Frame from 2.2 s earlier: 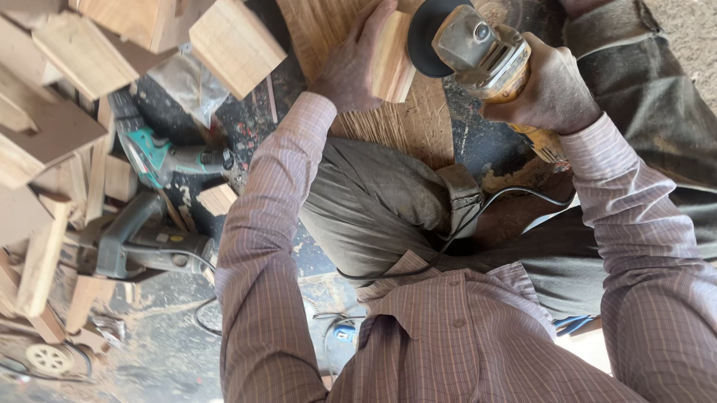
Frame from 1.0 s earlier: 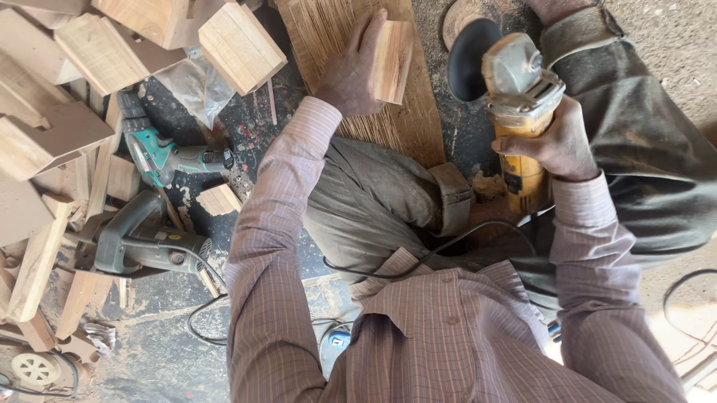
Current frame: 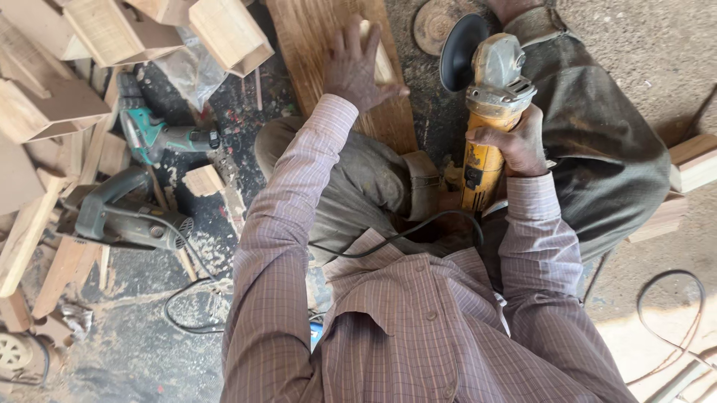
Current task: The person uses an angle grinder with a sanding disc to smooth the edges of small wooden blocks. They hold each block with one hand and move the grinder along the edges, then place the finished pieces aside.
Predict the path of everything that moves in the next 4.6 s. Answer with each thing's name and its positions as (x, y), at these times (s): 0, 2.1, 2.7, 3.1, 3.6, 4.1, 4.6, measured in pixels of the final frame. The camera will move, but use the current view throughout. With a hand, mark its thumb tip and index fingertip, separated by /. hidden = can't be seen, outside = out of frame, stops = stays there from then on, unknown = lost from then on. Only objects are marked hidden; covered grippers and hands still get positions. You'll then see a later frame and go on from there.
yellow angle grinder with sanding disc: (495, 110) (460, 90) (461, 87) (455, 89) (449, 84) (449, 86) (446, 93)
right hand: (473, 137)/(482, 100) (444, 117)/(454, 59) (448, 110)/(460, 57) (439, 110)/(454, 62) (436, 109)/(453, 64) (437, 111)/(454, 70) (434, 115)/(452, 71)

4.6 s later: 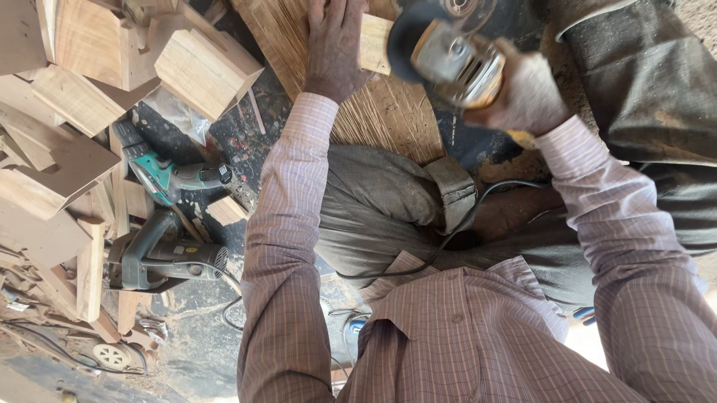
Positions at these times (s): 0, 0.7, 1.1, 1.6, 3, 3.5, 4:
yellow angle grinder with sanding disc: (473, 76) (474, 68) (467, 84) (499, 76) (488, 69) (489, 67) (496, 58)
small wooden block: (370, 43) (368, 43) (368, 43) (378, 41) (384, 38) (380, 42) (376, 43)
right hand: (461, 106)/(479, 46) (459, 104)/(474, 43) (462, 116)/(471, 50) (481, 108)/(501, 37) (476, 102)/(486, 37) (472, 98)/(484, 27) (484, 93)/(495, 19)

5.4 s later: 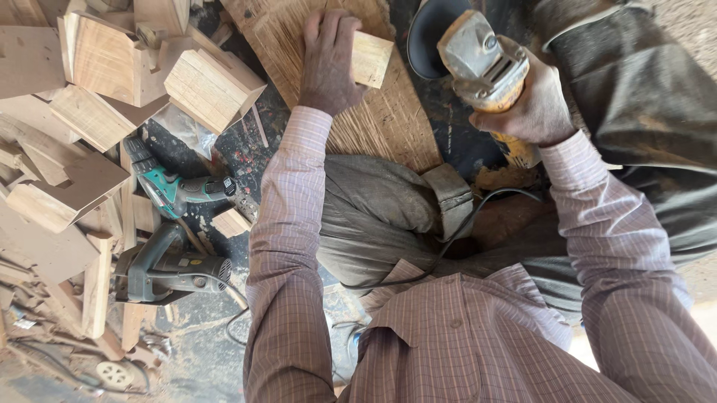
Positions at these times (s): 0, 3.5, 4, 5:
yellow angle grinder with sanding disc: (495, 81) (473, 78) (470, 78) (448, 107)
left hand: (368, 84)/(355, 26) (346, 45)/(362, 12) (345, 49)/(358, 9) (340, 63)/(356, 19)
right hand: (474, 119)/(491, 42) (461, 117)/(466, 51) (457, 111)/(470, 51) (445, 129)/(459, 77)

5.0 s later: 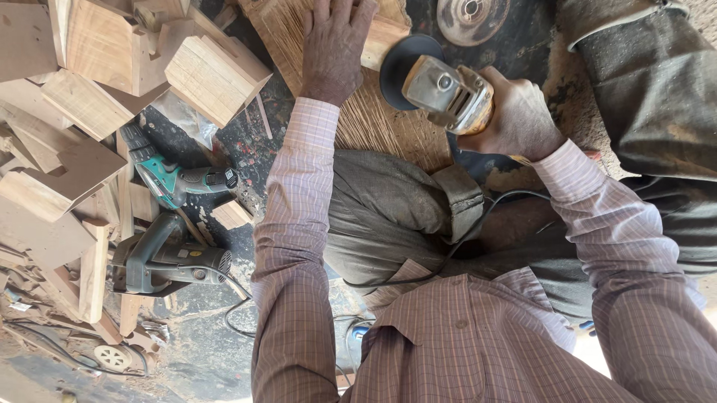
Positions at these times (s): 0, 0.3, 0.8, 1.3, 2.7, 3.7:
yellow angle grinder with sanding disc: (462, 103) (467, 97) (488, 84) (491, 75) (483, 81) (531, 82)
small wooden block: (379, 41) (380, 39) (384, 40) (387, 38) (381, 42) (370, 29)
left hand: (349, 52)/(370, 5) (353, 46)/(372, 2) (358, 31)/outside (358, 33)/outside (357, 29)/outside (356, 57)/(339, 8)
right hand: (458, 126)/(475, 72) (463, 124)/(479, 64) (472, 112)/(492, 53) (475, 105)/(491, 42) (465, 112)/(487, 52) (497, 117)/(526, 46)

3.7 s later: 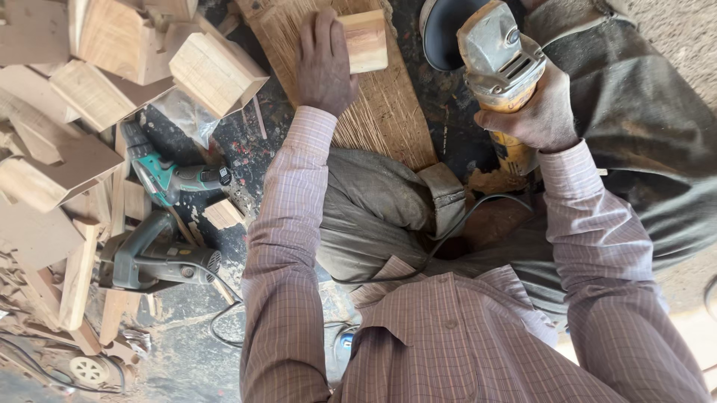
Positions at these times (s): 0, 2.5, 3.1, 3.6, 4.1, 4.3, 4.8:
yellow angle grinder with sanding disc: (504, 84) (469, 96) (466, 90) (470, 72) (467, 70) (449, 103) (457, 91)
small wooden block: (361, 41) hidden hidden (375, 46) (370, 48) stops
right hand: (475, 116)/(498, 52) (459, 116)/(461, 60) (458, 110)/(452, 75) (454, 108)/(467, 46) (450, 106)/(467, 45) (439, 122)/(453, 68) (446, 116)/(462, 54)

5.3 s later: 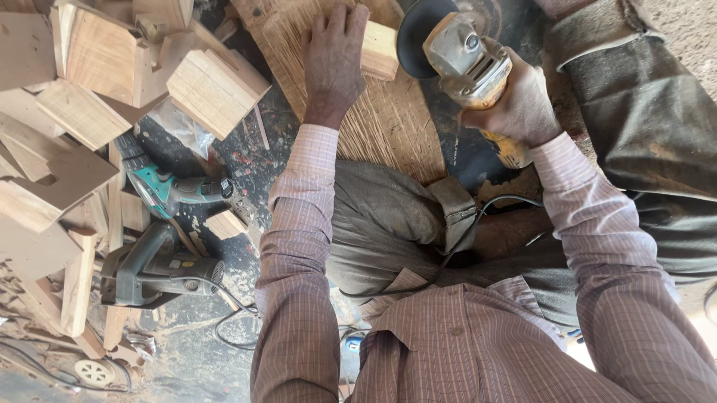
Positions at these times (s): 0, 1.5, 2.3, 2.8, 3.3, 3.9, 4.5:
yellow angle grinder with sanding disc: (479, 78) (472, 75) (469, 78) (522, 117) (530, 137) (521, 138) (545, 151)
small wooden block: (375, 49) (372, 50) (368, 51) (374, 59) (375, 84) (375, 83) (373, 95)
left hand: (355, 57)/(361, 12) (350, 60)/(358, 11) (351, 62)/(356, 14) (354, 96)/(348, 39) (358, 111)/(361, 50) (368, 113)/(373, 43) (365, 117)/(361, 69)
right hand: (460, 116)/(479, 50) (455, 111)/(469, 49) (456, 117)/(471, 53) (488, 155)/(503, 103) (502, 173)/(510, 123) (499, 171)/(504, 126) (517, 189)/(519, 148)

